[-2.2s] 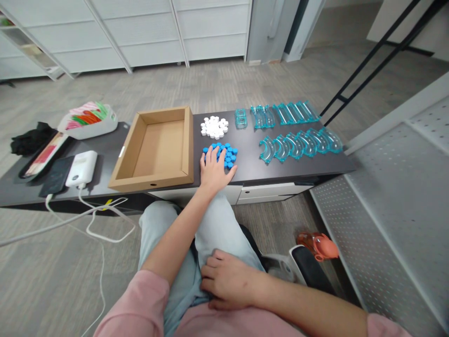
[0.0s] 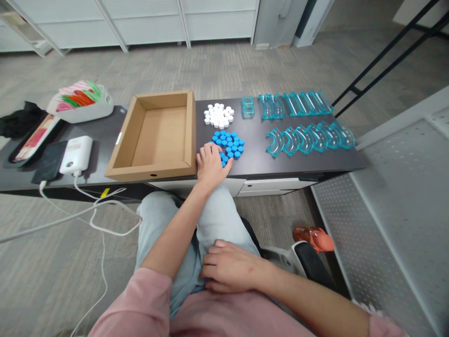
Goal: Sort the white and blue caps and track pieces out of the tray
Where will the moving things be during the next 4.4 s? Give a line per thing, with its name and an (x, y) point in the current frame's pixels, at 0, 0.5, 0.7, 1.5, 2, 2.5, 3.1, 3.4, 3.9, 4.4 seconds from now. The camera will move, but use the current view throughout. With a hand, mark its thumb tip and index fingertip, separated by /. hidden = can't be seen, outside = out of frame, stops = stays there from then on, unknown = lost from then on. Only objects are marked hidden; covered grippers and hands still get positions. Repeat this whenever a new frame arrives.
handful of blue caps: (222, 158) (222, 159) (223, 157) (226, 152) (185, 124) (145, 146) stops
handful of blue caps: hidden hidden hidden hidden (219, 139) (219, 139) (222, 144) (224, 147) (226, 150) (226, 152)
left hand: (231, 159)/(225, 152) (229, 161)/(228, 156) (229, 159)/(228, 156) (231, 157)/(230, 151) (195, 131)/(192, 124) (158, 129)/(152, 125) (244, 153)/(231, 133) (243, 160)/(233, 140) (240, 158)/(230, 150) (236, 153)/(229, 155)

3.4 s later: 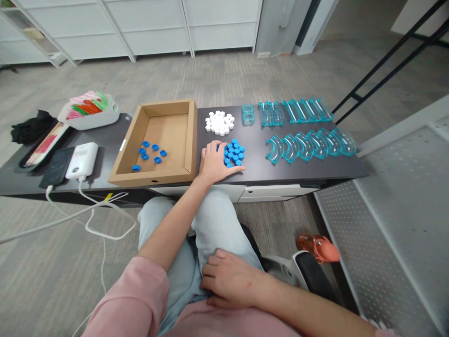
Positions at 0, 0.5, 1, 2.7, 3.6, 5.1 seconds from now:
handful of blue caps: (224, 153) (227, 156) (226, 158) hidden (157, 162) (157, 162)
left hand: (243, 167)/(233, 147) (240, 165)/(231, 156) (237, 160)/(229, 162) unknown

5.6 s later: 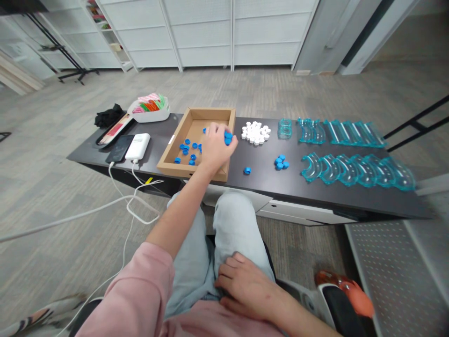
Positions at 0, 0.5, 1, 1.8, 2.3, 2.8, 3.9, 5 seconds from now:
handful of blue caps: (228, 138) (220, 144) (212, 150) (212, 150) hidden hidden hidden hidden
handful of blue caps: (281, 163) (281, 163) (281, 163) (280, 161) (203, 133) hidden hidden hidden
left hand: (231, 138)/(231, 136) (220, 135)/(220, 134) (283, 180)/(279, 156) (281, 162)/(279, 163) (208, 120)/(205, 123) (213, 126)/(216, 128) (295, 278)/(283, 272) (289, 264)/(280, 262)
right hand: (216, 307)/(220, 289) (215, 303)/(220, 288) (215, 307)/(221, 290) (215, 307)/(220, 288) (215, 305)/(218, 288) (233, 252)/(225, 250) (247, 147)/(254, 139) (246, 148)/(252, 144)

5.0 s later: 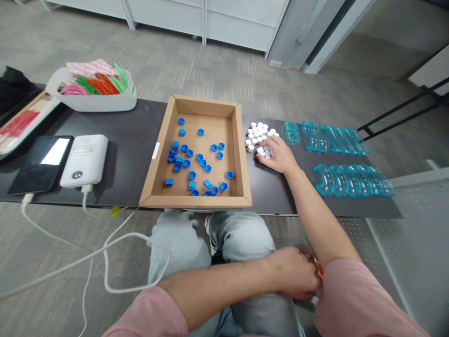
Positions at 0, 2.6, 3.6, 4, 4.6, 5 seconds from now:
handful of white caps: (265, 152) (202, 170) stops
handful of white caps: (253, 139) (253, 139) (248, 144) (248, 148) stops
left hand: (314, 288)/(302, 284) (320, 288)/(311, 289) (311, 287)/(296, 276) (311, 288)/(297, 275) (311, 288)/(297, 274) (312, 285)/(300, 272)
right hand: (253, 156)/(258, 150) (200, 166)/(192, 165) (241, 150)/(240, 144) (240, 153)/(239, 148) (237, 156)/(242, 149) (240, 157)/(242, 150)

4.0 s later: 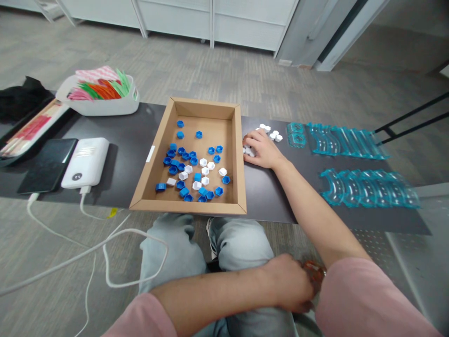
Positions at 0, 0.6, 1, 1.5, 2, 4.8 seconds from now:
handful of white caps: (248, 151) (248, 150) (250, 153) (255, 151) (253, 154) (195, 138)
left hand: (314, 308)/(300, 292) (315, 308)/(299, 290) (316, 305)/(303, 288) (315, 304)/(304, 286) (315, 307)/(300, 287) (303, 294)/(312, 300)
right hand: (240, 156)/(239, 151) (237, 159)/(242, 152) (239, 160)/(242, 153) (245, 160)/(246, 145) (242, 162)/(238, 151) (187, 141)/(188, 136)

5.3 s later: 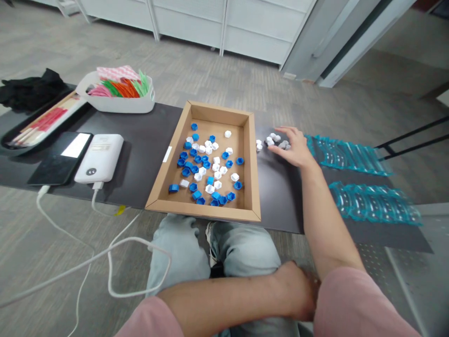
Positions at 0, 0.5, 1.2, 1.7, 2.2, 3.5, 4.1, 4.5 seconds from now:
handful of white caps: (276, 141) (260, 146) (268, 143) (267, 139) (208, 161) hidden hidden hidden
left hand: (314, 316)/(310, 311) (317, 316)/(303, 298) (317, 316)/(308, 298) (312, 309)/(309, 303) (308, 312)/(319, 315) (313, 308)/(308, 314) (307, 309)/(310, 306) (306, 303)/(309, 305)
right hand: (266, 145)/(272, 131) (251, 151)/(249, 140) (262, 143)/(260, 142) (257, 127)/(255, 130) (196, 153)/(191, 150) (194, 174)/(184, 170) (203, 175)/(201, 171) (208, 191)/(204, 188)

